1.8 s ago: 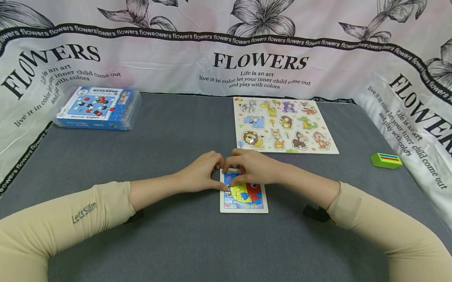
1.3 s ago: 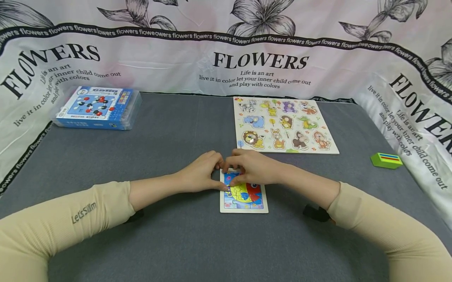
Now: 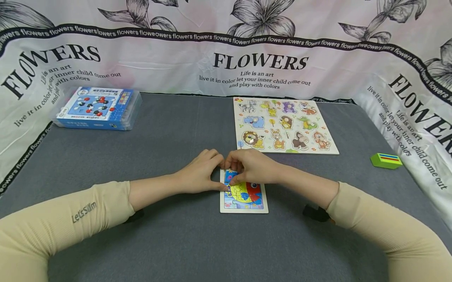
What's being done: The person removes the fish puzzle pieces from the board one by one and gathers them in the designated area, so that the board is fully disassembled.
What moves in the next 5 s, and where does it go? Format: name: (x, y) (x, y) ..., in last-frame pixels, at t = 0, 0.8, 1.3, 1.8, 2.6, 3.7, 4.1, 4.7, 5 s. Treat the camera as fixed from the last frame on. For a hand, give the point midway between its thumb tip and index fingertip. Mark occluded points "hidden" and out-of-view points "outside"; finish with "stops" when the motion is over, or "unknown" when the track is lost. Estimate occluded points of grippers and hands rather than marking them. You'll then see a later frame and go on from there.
blue corner jigsaw piece: (230, 177) (229, 177) (242, 167) (265, 164) (275, 167) stops
right hand: (232, 176) (233, 172) (245, 163) (267, 159) (276, 162) (279, 161) (278, 161) (270, 157) (258, 163)

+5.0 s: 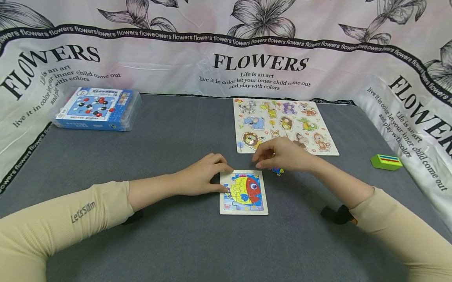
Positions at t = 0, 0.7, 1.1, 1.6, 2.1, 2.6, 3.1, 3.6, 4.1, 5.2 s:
yellow and blue edge jigsaw piece: (241, 179) (241, 179) (241, 179) (241, 179) (241, 179) (240, 179) (240, 178) (240, 177) (252, 170) (292, 166)
right hand: (258, 164) (242, 179) (241, 180) (241, 181) (241, 182) (241, 181) (243, 178) (244, 175) (255, 165) (292, 161)

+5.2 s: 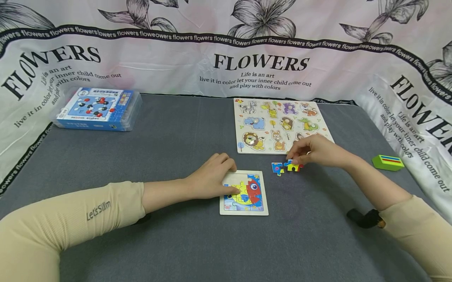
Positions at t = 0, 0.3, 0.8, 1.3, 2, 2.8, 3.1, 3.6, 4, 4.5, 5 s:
left hand: (240, 183) (240, 183) (240, 183) (240, 183) (241, 182) (251, 181) stops
right hand: (292, 162) (293, 163) (293, 163) (293, 163) (282, 159) (255, 176) (253, 178) (254, 183) (254, 184) (254, 185) (254, 180)

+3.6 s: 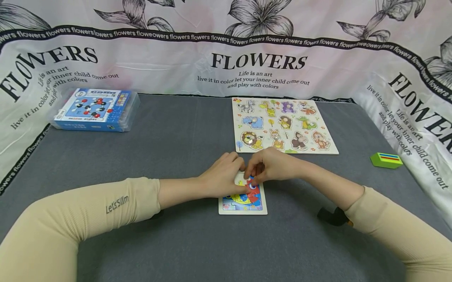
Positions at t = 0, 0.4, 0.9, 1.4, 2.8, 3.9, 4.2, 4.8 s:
red and blue corner jigsaw piece: (251, 180) (251, 181) (251, 180) (251, 177) (295, 159) (309, 167) stops
right hand: (252, 182) (253, 184) (252, 184) (252, 179) (295, 157) (308, 162) (308, 163) (304, 157)

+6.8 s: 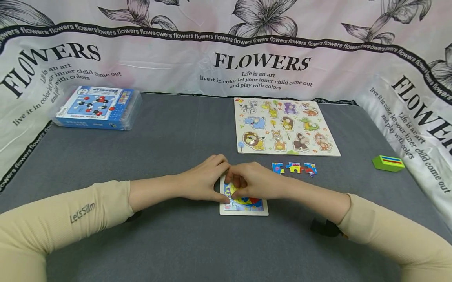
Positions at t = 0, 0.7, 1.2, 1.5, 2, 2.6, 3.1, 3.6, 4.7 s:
fish tail jigsaw piece: (229, 190) (229, 190) (229, 190) (229, 190) (229, 190) (231, 185) (248, 175) (272, 174) (281, 182)
right hand: (233, 191) (233, 191) (232, 191) (233, 190) (233, 188) (235, 181) (251, 171) (274, 171) (282, 178)

